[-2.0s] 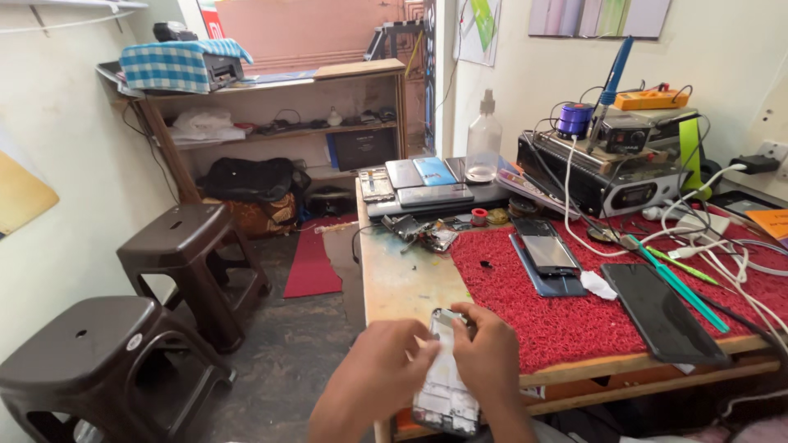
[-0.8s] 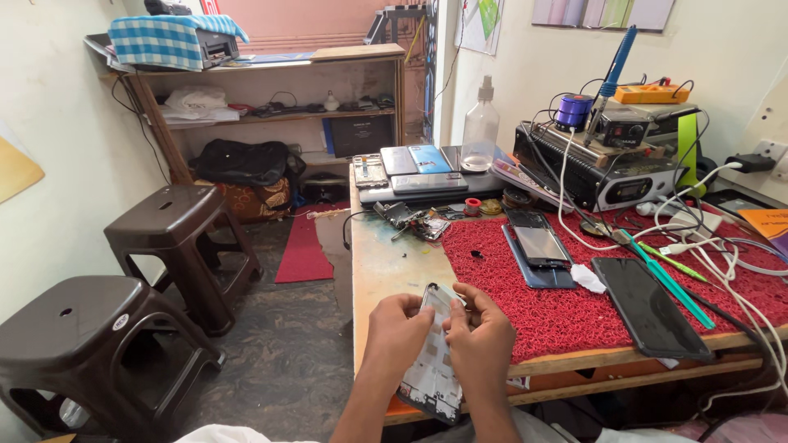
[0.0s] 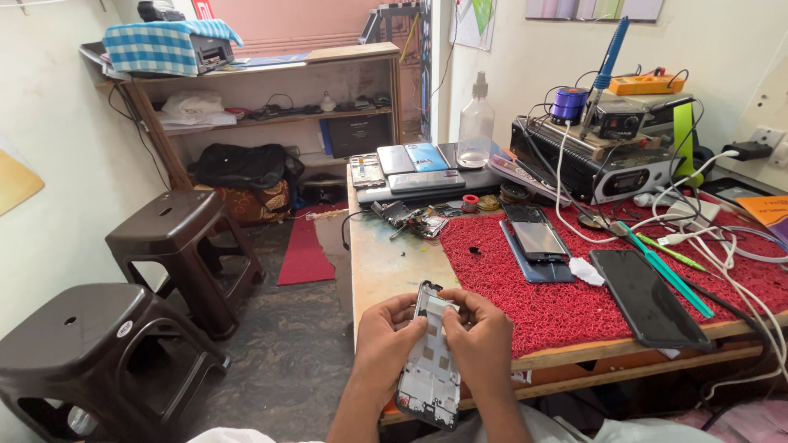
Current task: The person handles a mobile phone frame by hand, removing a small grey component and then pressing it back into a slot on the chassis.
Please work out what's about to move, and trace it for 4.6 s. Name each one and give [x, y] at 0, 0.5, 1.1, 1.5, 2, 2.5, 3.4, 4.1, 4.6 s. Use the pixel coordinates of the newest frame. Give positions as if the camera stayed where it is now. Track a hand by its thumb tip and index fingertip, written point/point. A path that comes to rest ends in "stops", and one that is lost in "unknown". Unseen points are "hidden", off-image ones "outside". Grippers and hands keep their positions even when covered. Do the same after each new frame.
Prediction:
silver phone frame with black rim: [432, 356] [431, 355] [437, 358] [436, 360] [437, 362] [438, 360] [457, 274] [456, 283] [456, 287]
small thin grey metal piece: hidden hidden hidden [431, 305] [428, 313] [433, 310] [470, 230] [482, 260] [477, 257]
left hand: [426, 319]/[429, 298] [427, 320]/[431, 300] [425, 314]/[415, 297] [420, 316]/[420, 314] [425, 321]/[418, 329] [421, 315]/[418, 322] [453, 226]/[445, 234] [447, 260]/[457, 243] [448, 267]/[457, 253]
right hand: [448, 311]/[443, 296] [443, 309]/[441, 297] [440, 310]/[439, 298] [439, 312]/[435, 302] [438, 317]/[434, 309] [439, 314]/[436, 306] [477, 239]/[471, 229] [486, 269]/[486, 253] [480, 265]/[477, 249]

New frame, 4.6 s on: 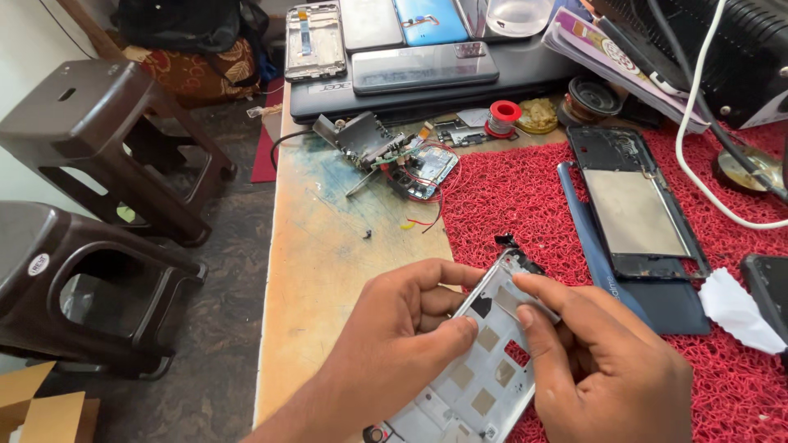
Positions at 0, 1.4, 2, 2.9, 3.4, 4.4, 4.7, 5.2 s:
small thin grey metal piece: [524, 299] [501, 306] [503, 306] [496, 307] [504, 311] [499, 306] [500, 304] [494, 308]
left hand: [469, 329]/[486, 290] [473, 322]/[486, 304] [476, 317]/[487, 308] [479, 313]/[482, 315] [479, 312]/[489, 308] [481, 311]/[489, 304] [484, 312]/[489, 308] [483, 308]/[482, 306]
right hand: [529, 316]/[527, 282] [510, 318]/[506, 287] [516, 315]/[509, 292] [511, 318]/[501, 289] [519, 312]/[509, 292] [515, 308]/[501, 286] [519, 310]/[501, 283] [509, 313]/[502, 292]

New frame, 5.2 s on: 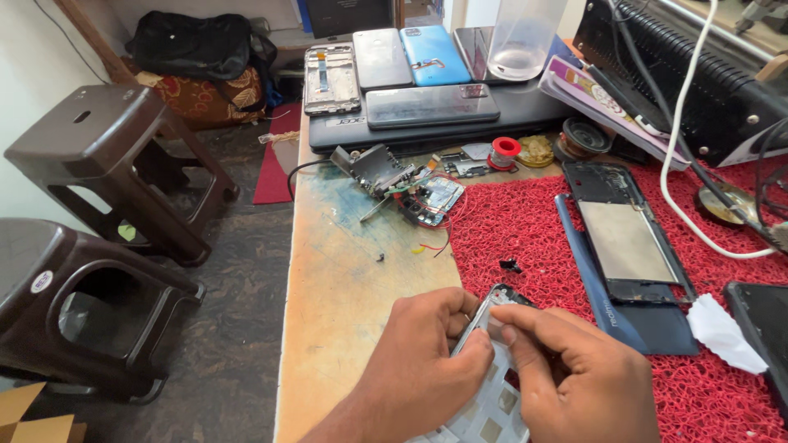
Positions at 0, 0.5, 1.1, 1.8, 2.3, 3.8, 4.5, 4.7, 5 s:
silver phone frame with black rim: [491, 391] [482, 391] [483, 395] [479, 395] [484, 402] [481, 403] [486, 403] [497, 408] [484, 408]
small thin grey metal piece: [495, 327] [497, 327] [504, 325] [492, 326] [509, 327] [496, 330] [503, 330] [511, 325] [516, 318]
left hand: [484, 332]/[483, 328] [477, 335]/[482, 328] [480, 337]/[486, 328] [480, 335]/[493, 328] [474, 338]/[496, 325] [484, 342]/[501, 324] [479, 353]/[489, 301] [473, 355]/[488, 332] [470, 356]/[471, 349]
right hand: [511, 333]/[505, 310] [510, 329]/[502, 309] [519, 328]/[516, 305] [504, 334]/[500, 311] [523, 330]/[516, 309] [506, 330]/[501, 310] [517, 333]/[504, 317] [527, 326]/[515, 309] [533, 322]/[521, 303]

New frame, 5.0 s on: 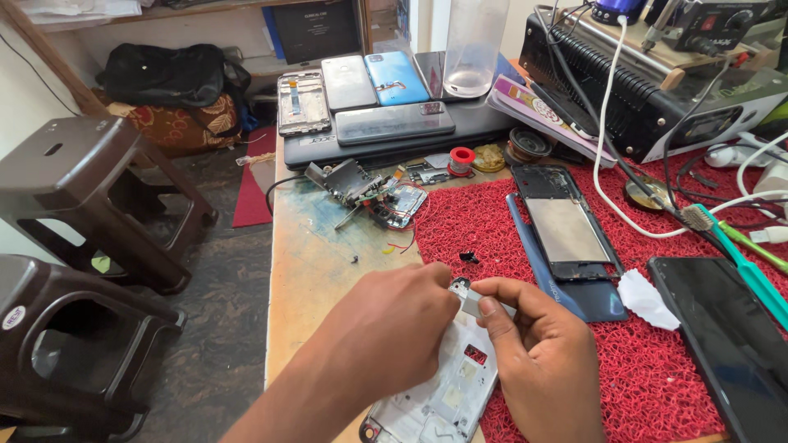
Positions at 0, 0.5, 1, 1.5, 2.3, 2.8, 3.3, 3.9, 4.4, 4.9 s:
silver phone frame with black rim: [448, 379] [446, 381] [443, 376] [438, 378] [440, 374] [441, 375] [441, 378] [442, 375] [432, 388] [456, 386]
small thin grey metal piece: [472, 303] [469, 307] [462, 312] [460, 315] [460, 313] [461, 314] [464, 310] [466, 307] [451, 315] [477, 311]
left hand: [434, 336]/[435, 330] [438, 346]/[425, 334] [427, 337]/[430, 325] [396, 322]/[409, 322] [355, 338]/[346, 339] [403, 353]/[379, 345] [370, 333]/[349, 336] [263, 287]/[266, 295] [255, 315]/[255, 332] [238, 333]/[232, 359]
right hand: [485, 304]/[476, 290] [475, 302]/[474, 291] [471, 304]/[469, 288] [471, 306]/[469, 291] [469, 305]/[468, 289] [470, 306]/[468, 288] [468, 305]/[465, 288] [475, 309]/[469, 291] [460, 314]/[454, 299] [483, 311]/[476, 292]

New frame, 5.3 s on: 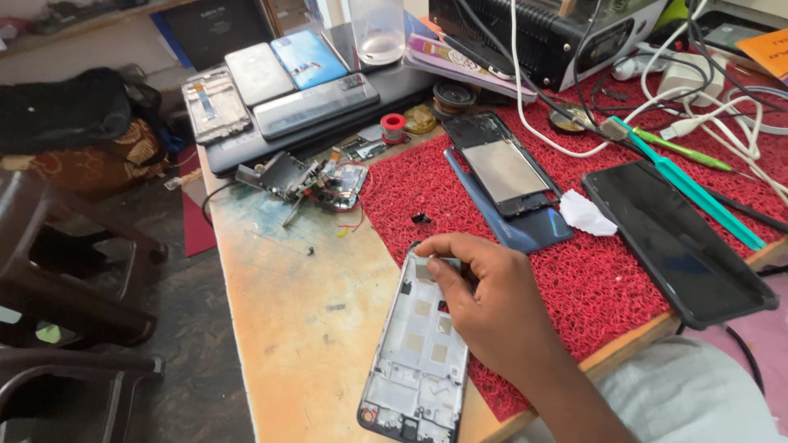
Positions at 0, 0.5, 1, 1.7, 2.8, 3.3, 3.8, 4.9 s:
small thin grey metal piece: [424, 269] [419, 274] [412, 276] [404, 277] [402, 281] [400, 282] [401, 286] [409, 279]
left hand: [219, 340]/[220, 379] [337, 299]/[310, 337] [355, 290]/[350, 271] [394, 292]/[384, 303] [380, 308]/[393, 298] [380, 307]/[393, 300] [382, 307]/[394, 298] [391, 298]/[388, 291]
right hand: [432, 267]/[422, 254] [426, 271]/[416, 261] [420, 282]/[413, 260] [412, 280]/[411, 263] [412, 281]/[400, 266] [412, 285]/[400, 269] [417, 287]/[401, 267] [420, 284]/[410, 261]

